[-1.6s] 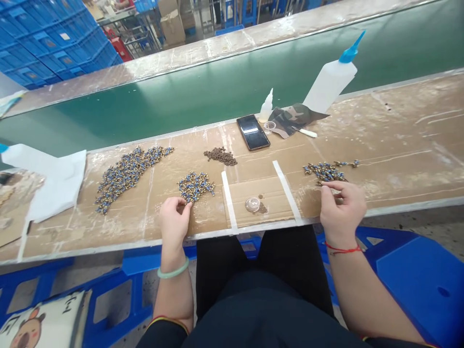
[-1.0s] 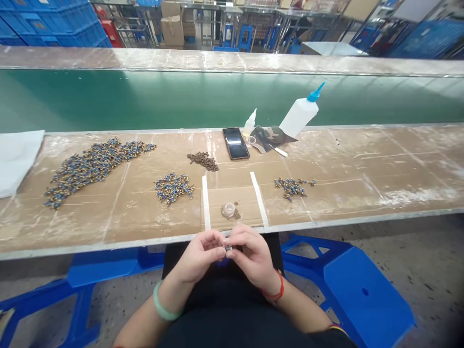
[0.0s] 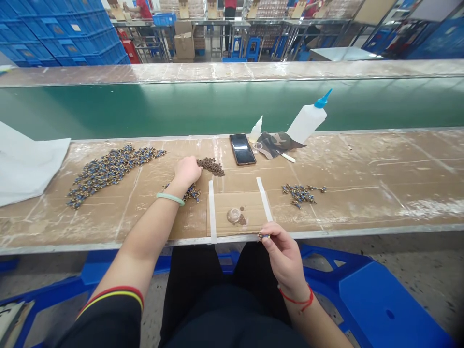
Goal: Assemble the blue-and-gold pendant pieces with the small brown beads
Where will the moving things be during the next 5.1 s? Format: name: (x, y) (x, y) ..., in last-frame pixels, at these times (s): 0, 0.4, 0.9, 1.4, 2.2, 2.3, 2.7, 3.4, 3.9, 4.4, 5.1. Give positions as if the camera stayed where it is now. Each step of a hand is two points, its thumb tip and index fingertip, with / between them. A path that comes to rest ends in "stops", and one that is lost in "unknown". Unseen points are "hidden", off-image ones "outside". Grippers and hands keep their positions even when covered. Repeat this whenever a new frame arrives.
blue-and-gold pendant piece: (264, 237) (258, 239) (257, 239) (273, 223) (271, 218) (269, 214) (271, 207) (256, 215) (270, 214) (250, 212) (246, 215)
small brown bead: hidden hidden hidden (245, 235) (268, 263) (266, 261) hidden hidden (208, 226) (201, 227) (210, 228)
left hand: (199, 168)/(196, 167) (191, 168)/(192, 168) (196, 168)/(198, 168) (248, 235)/(241, 240) (268, 263)/(268, 264) (264, 259)/(268, 262) (268, 253)/(272, 254) (215, 231)/(219, 236) (205, 226)/(211, 229) (201, 228)/(202, 223) (209, 229)/(208, 225)
right hand: (263, 236)/(259, 236) (258, 238)/(254, 238) (255, 238)/(252, 238) (273, 222)/(271, 218) (272, 218)/(269, 214) (271, 215)/(267, 210) (275, 206)/(272, 205) (258, 215)/(255, 213) (270, 215)/(269, 211) (247, 213)/(247, 216) (243, 217)/(244, 221)

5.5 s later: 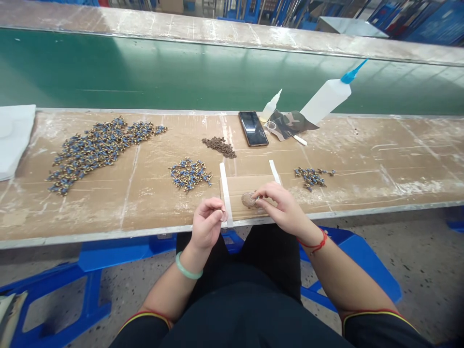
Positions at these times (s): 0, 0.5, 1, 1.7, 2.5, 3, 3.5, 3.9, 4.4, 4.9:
blue-and-gold pendant piece: (257, 197) (257, 199) (280, 218) (290, 240) (292, 251) (282, 239) (290, 242) (294, 244) (287, 237) (284, 235)
small brown bead: (222, 212) (223, 211) (257, 218) (276, 237) hidden hidden hidden hidden hidden hidden
left hand: (222, 212)/(219, 208) (222, 210)/(219, 207) (259, 224)/(259, 218) (273, 246)/(275, 235) (279, 257)/(282, 247) (262, 243)/(271, 226) (276, 257)/(282, 228) (281, 271)/(282, 233) (292, 282)/(282, 231) (285, 277)/(278, 223)
right hand: (253, 199)/(253, 203) (256, 200)/(255, 204) (289, 219)/(278, 219) (298, 244)/(297, 240) (294, 256)/(299, 250) (281, 246)/(297, 241) (281, 248)/(303, 245) (287, 250)/(304, 253) (268, 245)/(280, 244) (267, 238)/(275, 238)

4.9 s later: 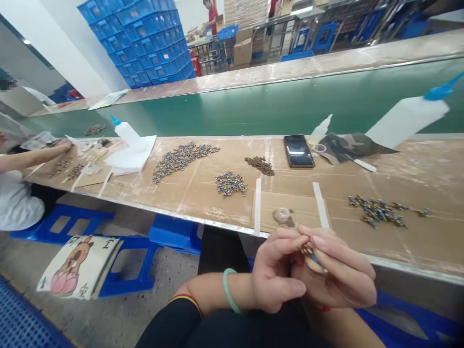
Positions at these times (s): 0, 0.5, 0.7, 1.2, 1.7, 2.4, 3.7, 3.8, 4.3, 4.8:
blue-and-gold pendant piece: (312, 255) (330, 233) (330, 230) (327, 230) (351, 219) hidden hidden hidden hidden hidden
blue-and-gold pendant piece: hidden hidden hidden hidden hidden (223, 197) (324, 221) (325, 220) (322, 221) (340, 238)
left hand: (306, 299)/(305, 239) (312, 283)/(313, 219) (315, 277)/(315, 215) (317, 276)/(319, 220) (230, 203)/(232, 201) (223, 198)/(223, 199) unknown
right hand: (294, 254)/(301, 255) (333, 239)/(331, 235) (335, 236)/(336, 239) (327, 234)/(329, 241) (357, 224)/(359, 221) (359, 234)/(356, 231) (320, 224)/(319, 222) (323, 221)/(321, 220) (319, 222)/(316, 221) (328, 239)/(332, 237)

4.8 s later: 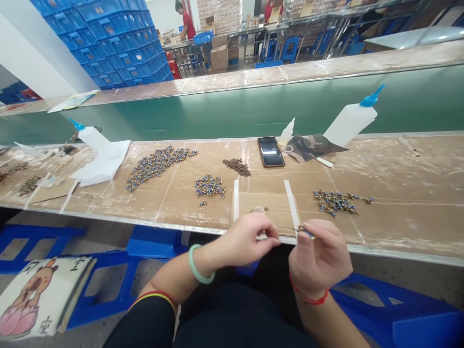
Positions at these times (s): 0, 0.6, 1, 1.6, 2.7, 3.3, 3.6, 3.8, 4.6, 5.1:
blue-and-gold pendant piece: (304, 231) (321, 236) (309, 224) (287, 218) (272, 215) (269, 218) (270, 218) (271, 217) (266, 227) (269, 238)
small brown bead: (280, 242) (300, 274) (302, 269) hidden (224, 219) (231, 222) (231, 221) (234, 222) (257, 229) (261, 237)
left hand: (278, 244)/(273, 249) (312, 281)/(294, 280) (308, 273)/(299, 273) (299, 269)/(289, 275) (224, 218)/(226, 225) (230, 221)/(233, 225) (230, 221)/(234, 225) (234, 222)/(235, 225) (262, 234)/(257, 231) (263, 246)/(259, 239)
right hand: (295, 233)/(298, 231) (323, 237)/(322, 234) (312, 220)/(306, 222) (294, 213)/(283, 219) (270, 214)/(268, 215) (269, 215)/(265, 217) (269, 216)/(266, 218) (272, 214)/(268, 217) (271, 222)/(263, 222) (271, 237)/(263, 233)

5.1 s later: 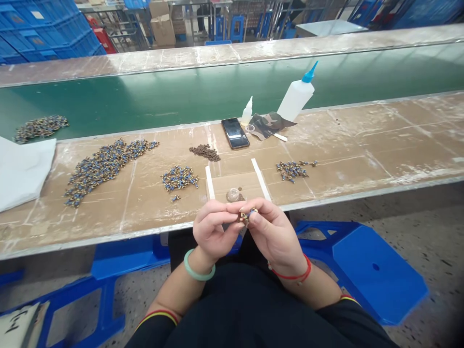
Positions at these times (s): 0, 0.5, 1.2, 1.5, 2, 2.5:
left hand: (243, 225)/(239, 219) (244, 230)/(236, 226) (236, 223)/(236, 220) (234, 221)/(237, 211) (240, 223)/(243, 214) (247, 231)/(237, 207)

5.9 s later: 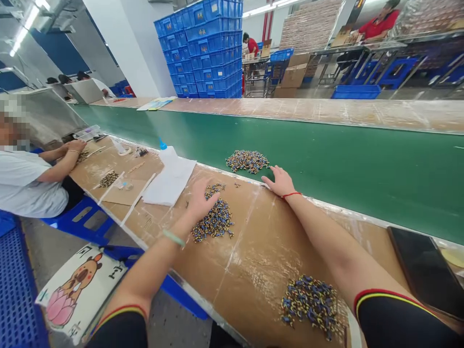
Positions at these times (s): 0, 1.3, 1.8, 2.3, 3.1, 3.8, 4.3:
bunch of blue-and-gold pendant pieces: (247, 161) (261, 168) (248, 182) (226, 203) hidden hidden hidden
small bunch of blue-and-gold pendant pieces: hidden hidden (269, 159) (269, 159) (270, 169) (242, 195) hidden
right hand: (260, 176)/(267, 168) (260, 161)/(262, 159) (244, 169)/(246, 165) (245, 182)/(249, 174) (262, 163)/(263, 160) (235, 190)/(236, 184) (265, 170)/(268, 166)

